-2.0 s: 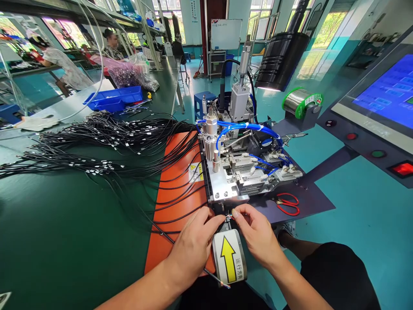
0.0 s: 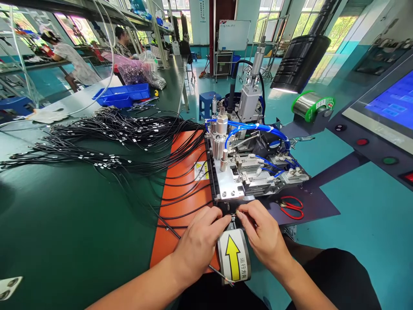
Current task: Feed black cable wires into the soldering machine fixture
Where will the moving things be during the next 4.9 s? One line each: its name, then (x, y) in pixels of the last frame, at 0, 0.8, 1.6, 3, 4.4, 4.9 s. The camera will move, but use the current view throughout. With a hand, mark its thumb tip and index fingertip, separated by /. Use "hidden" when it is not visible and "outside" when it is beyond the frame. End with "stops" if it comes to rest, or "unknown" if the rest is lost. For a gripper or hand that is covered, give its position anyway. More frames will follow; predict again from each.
black cable with stripped wire ends: (174, 227) (170, 228) (174, 216) stops
black cable with stripped wire ends: (176, 234) (176, 234) (173, 232) (181, 226) (179, 227) (175, 225)
left hand: (222, 226)/(232, 223) (220, 225)/(225, 223) (218, 231)/(228, 219) (229, 237)/(228, 244) (229, 236)/(230, 244) (222, 230)/(233, 222)
right hand: (241, 213)/(236, 215) (242, 211)/(241, 221) (221, 276)/(227, 295) (253, 244)/(246, 233) (245, 221)/(242, 234) (243, 213)/(239, 223)

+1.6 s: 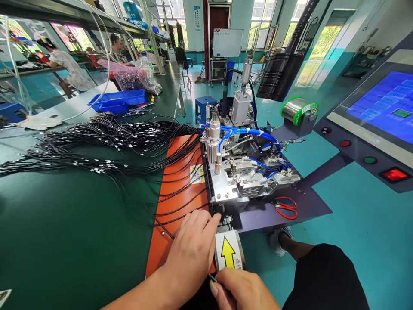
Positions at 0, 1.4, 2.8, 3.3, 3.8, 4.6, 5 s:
black cable with stripped wire ends: (169, 235) (177, 229) (175, 229) (171, 228) stops
left hand: (213, 232)/(223, 221) (224, 238)/(223, 245) (224, 237)/(225, 244) (217, 231)/(228, 223) (212, 228)/(226, 221) (214, 228)/(225, 222) (215, 227)/(225, 221)
right hand: (217, 278)/(224, 296) (247, 244)/(240, 233) (239, 221)/(237, 234) (238, 214)/(235, 224) (235, 210)/(233, 221) stops

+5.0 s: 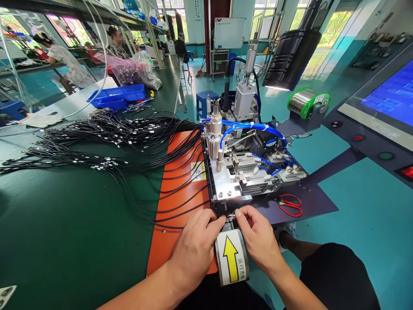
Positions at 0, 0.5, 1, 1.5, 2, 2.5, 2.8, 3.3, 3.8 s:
left hand: (217, 226)/(227, 220) (219, 227)/(227, 221) (220, 227)/(227, 221) (220, 228)/(227, 221) (219, 227)/(227, 221) (220, 227)/(227, 222) (218, 228)/(227, 221) (214, 227)/(222, 222) (211, 224)/(218, 224)

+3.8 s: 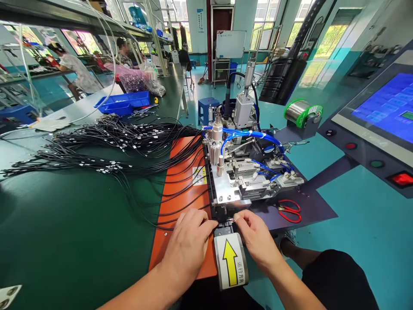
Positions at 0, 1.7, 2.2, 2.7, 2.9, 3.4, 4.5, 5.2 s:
black cable with stripped wire ends: (166, 229) (194, 210) stops
bundle of black cables with connectors: (117, 167) hidden (109, 166) (111, 180) (117, 190) (115, 203) (131, 204) (131, 203)

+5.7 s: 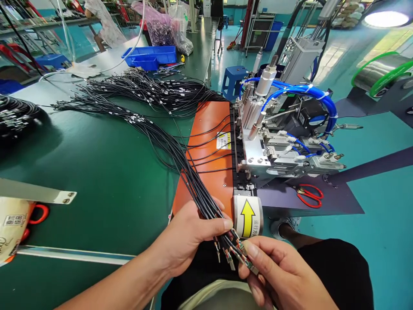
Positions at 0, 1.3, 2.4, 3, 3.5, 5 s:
bundle of black cables with connectors: (163, 141) (165, 133) (108, 89) (114, 87) (114, 85) (115, 89)
left hand: (234, 223)/(229, 214) (220, 246)/(224, 230) (171, 111)/(174, 118) (173, 112)/(174, 118) (184, 120)/(189, 121) (196, 132)/(198, 129)
right hand: (242, 244)/(240, 270) (232, 233)/(229, 207) (171, 128)/(170, 122) (173, 128)/(172, 126) (178, 119)/(171, 120) (181, 122)/(182, 132)

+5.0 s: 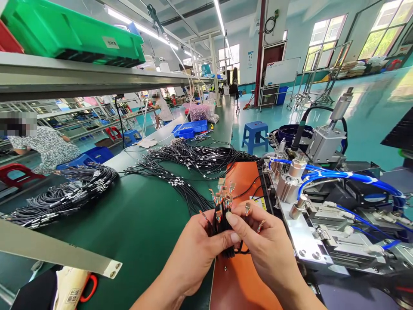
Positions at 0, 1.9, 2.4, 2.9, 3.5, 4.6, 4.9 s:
bundle of black cables with connectors: (185, 191) hidden (206, 185) (190, 190) (192, 189) stops

